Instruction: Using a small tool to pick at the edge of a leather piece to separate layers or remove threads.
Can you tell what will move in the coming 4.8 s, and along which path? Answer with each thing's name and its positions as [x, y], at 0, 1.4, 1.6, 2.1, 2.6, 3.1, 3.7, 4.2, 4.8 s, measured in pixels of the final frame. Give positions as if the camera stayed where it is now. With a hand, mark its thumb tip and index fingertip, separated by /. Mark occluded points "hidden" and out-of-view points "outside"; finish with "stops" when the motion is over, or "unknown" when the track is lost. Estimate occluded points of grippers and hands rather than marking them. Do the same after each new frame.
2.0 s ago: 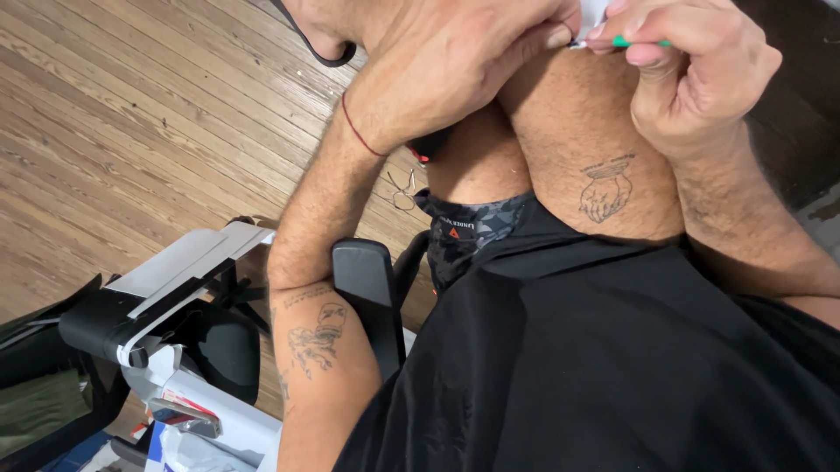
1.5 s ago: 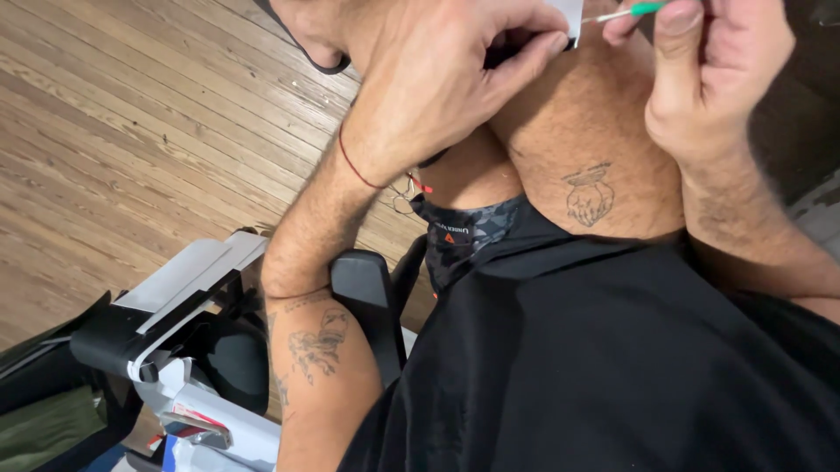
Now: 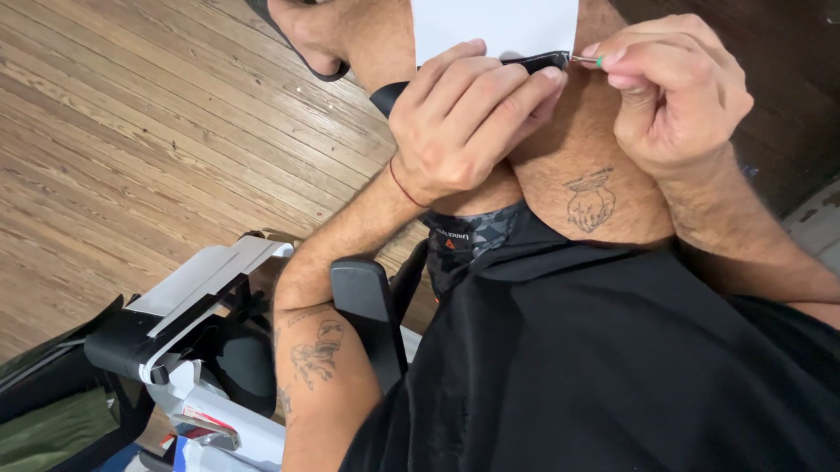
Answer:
green-handled seam ripper: [600, 60] [623, 75] [627, 73] [639, 51] [690, 26] [746, 94] [773, 401] [712, 439] outside
black leather piece with white panel: [492, 52] [538, 60] [537, 56] [535, 43] [541, 48] [591, 179] outside outside outside
left hand: [559, 84]/[550, 75] [569, 13]/[579, 0] [570, 12]/outside [585, 14]/outside [610, 49]/[616, 27] [592, 240]/[579, 205] outside [556, 462]/[548, 448] outside
right hand: [617, 67]/[614, 61] [596, 16]/[624, 52] [599, 16]/[625, 48] [634, 24]/[644, 21] [613, 13]/[613, 21] [633, 136]/[623, 165] [627, 404]/[643, 429] outside [636, 467]/outside

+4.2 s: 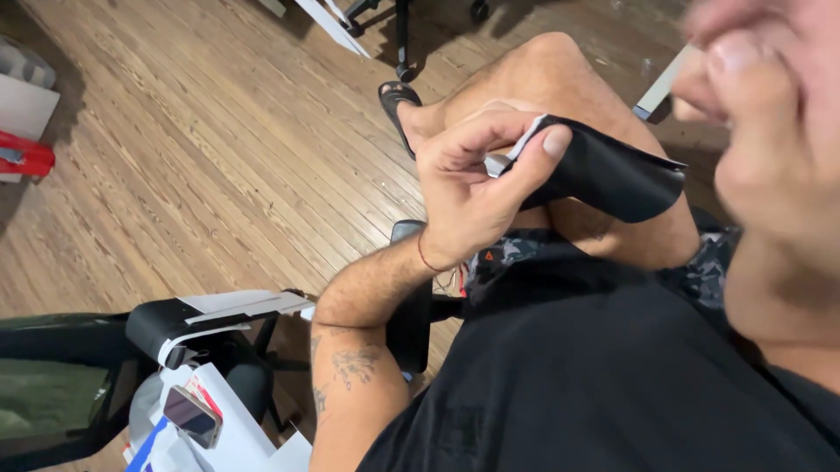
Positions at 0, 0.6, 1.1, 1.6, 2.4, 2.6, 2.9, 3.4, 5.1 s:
green-handled seam ripper: [636, 119] [608, 149] [617, 167] [624, 168] [597, 133] [596, 131] [592, 127] [661, 74] hidden
black leather piece with white panel: [584, 168] [579, 172] [584, 188] [594, 184] [581, 178] [581, 177] [577, 174] [590, 147] outside
left hand: [557, 137]/[554, 134] [571, 154]/[562, 151] [581, 169]/[563, 162] [591, 170]/[589, 155] [585, 152]/[588, 138] [583, 146]/[587, 132] [580, 140]/[583, 128] [571, 129]/[573, 124] outside
right hand: [698, 62]/[717, 91] [601, 149]/[622, 136] [616, 167]/[623, 156] [615, 166]/[630, 153] [578, 132]/[599, 114] [584, 122]/[597, 114] [579, 118]/[594, 110] [670, 70]/[672, 58] unknown

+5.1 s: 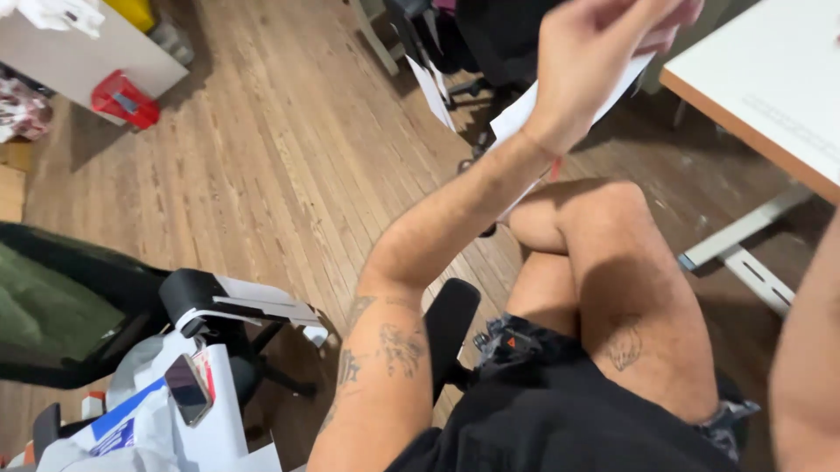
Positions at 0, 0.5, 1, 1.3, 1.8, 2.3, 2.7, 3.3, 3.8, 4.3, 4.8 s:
green-handled seam ripper: hidden [690, 178] [679, 198] [690, 210] [695, 222] [693, 224] [721, 185] [770, 118] [779, 153] [693, 228] [678, 246]
black leather piece with white panel: [577, 85] [637, 139] [648, 154] [650, 162] [654, 171] [659, 180] [669, 178] [735, 113] [695, 138] [641, 199] [664, 197]
left hand: [662, 2]/[677, 11] [650, 179]/[655, 164] [658, 196]/[642, 153] [669, 209]/[641, 182] [684, 217]/[665, 204] [684, 212]/[667, 209] [689, 218]/[668, 207] [758, 151]/[754, 113] [628, 165]/[649, 155] [626, 240]/[627, 224] [648, 226]/[666, 223]

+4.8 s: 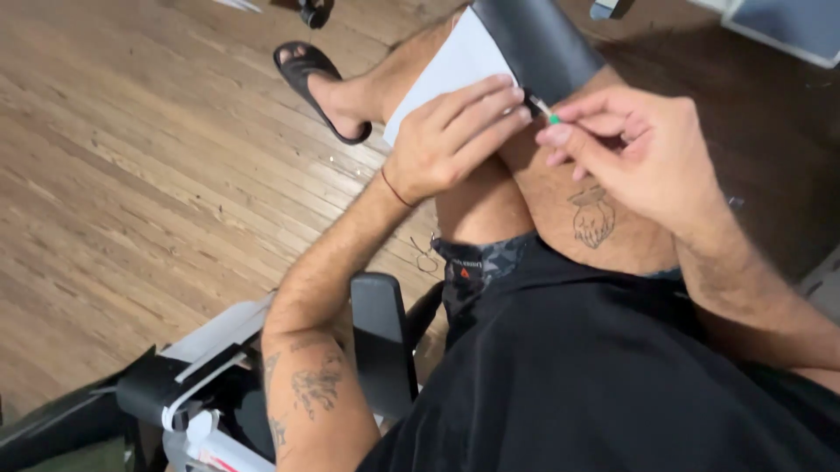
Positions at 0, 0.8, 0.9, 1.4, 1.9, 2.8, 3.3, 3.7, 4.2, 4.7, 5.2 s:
green-handled seam ripper: [554, 121] [550, 120] [548, 117] [548, 113] [547, 116] [547, 136] [544, 130] [541, 127] [554, 141] [549, 139] [541, 134]
black leather piece with white panel: [505, 63] [504, 57] [503, 53] [501, 54] [499, 56] [502, 70] [503, 65] [502, 69] [505, 77] stops
left hand: [506, 117]/[524, 104] [519, 111]/[531, 111] [520, 113]/[531, 111] [516, 112]/[531, 104] [523, 118]/[512, 101] [524, 121]/[523, 128] [527, 118]/[526, 126] [526, 118]/[522, 126] [522, 121]/[520, 129] stops
right hand: [547, 132]/[548, 119] [544, 133]/[552, 142] [544, 132]/[552, 137] [545, 124]/[552, 133] [544, 128]/[553, 137] [548, 152]/[555, 154] [541, 146]/[549, 149] [541, 145]/[544, 138] [554, 153]/[560, 151] [549, 150]/[557, 154] [540, 148]/[545, 145]

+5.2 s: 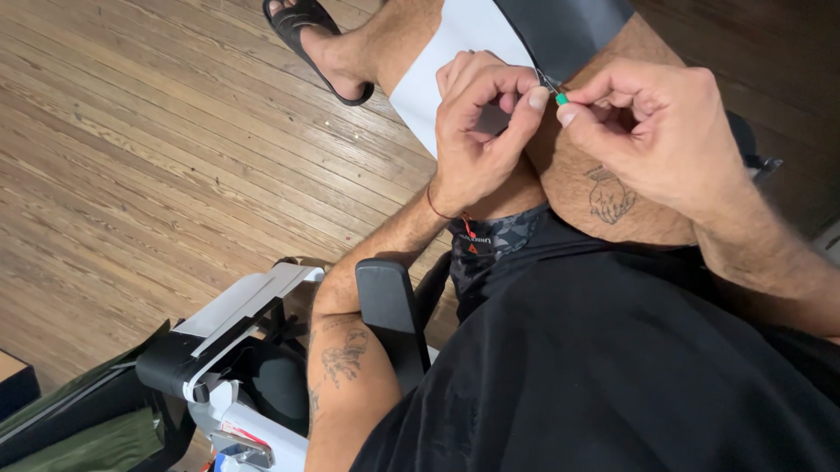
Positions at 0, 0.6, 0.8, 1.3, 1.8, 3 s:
green-handled seam ripper: [562, 98] [566, 100] [561, 96] [573, 113] [561, 107] [559, 107]
left hand: [542, 92]/[538, 99] [547, 93]/[544, 101] [543, 91]/[540, 96] [540, 90]/[536, 98] [535, 96]/[533, 100] [532, 75]/[526, 109]
right hand: [561, 115]/[567, 111] [560, 119]/[571, 118] [560, 113]/[563, 105] [583, 125]/[560, 133] [566, 109]/[547, 130] [565, 113]/[557, 139]

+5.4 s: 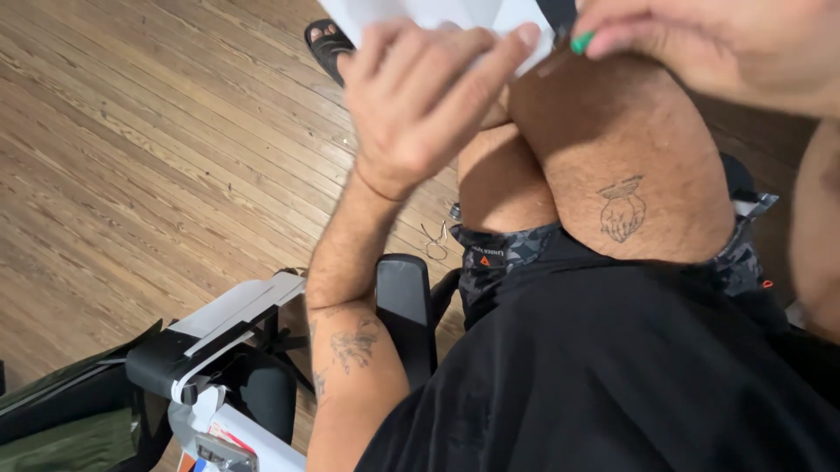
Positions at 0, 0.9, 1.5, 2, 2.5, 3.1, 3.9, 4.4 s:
green-handled seam ripper: hidden [646, 58] [623, 76] [605, 89] [591, 113] [589, 109] [598, 108] [588, 103]
black leather piece with white panel: [486, 16] [558, 56] [544, 62] [553, 67] [548, 72] [529, 79] [515, 80] [503, 86]
left hand: [524, 63]/[515, 34] [592, 90]/[546, 111] [556, 108]/[554, 116] [565, 99]/[569, 100] [566, 103]/[568, 104] [568, 108]/[569, 108] [580, 109]/[577, 110] [573, 103]/[563, 120]

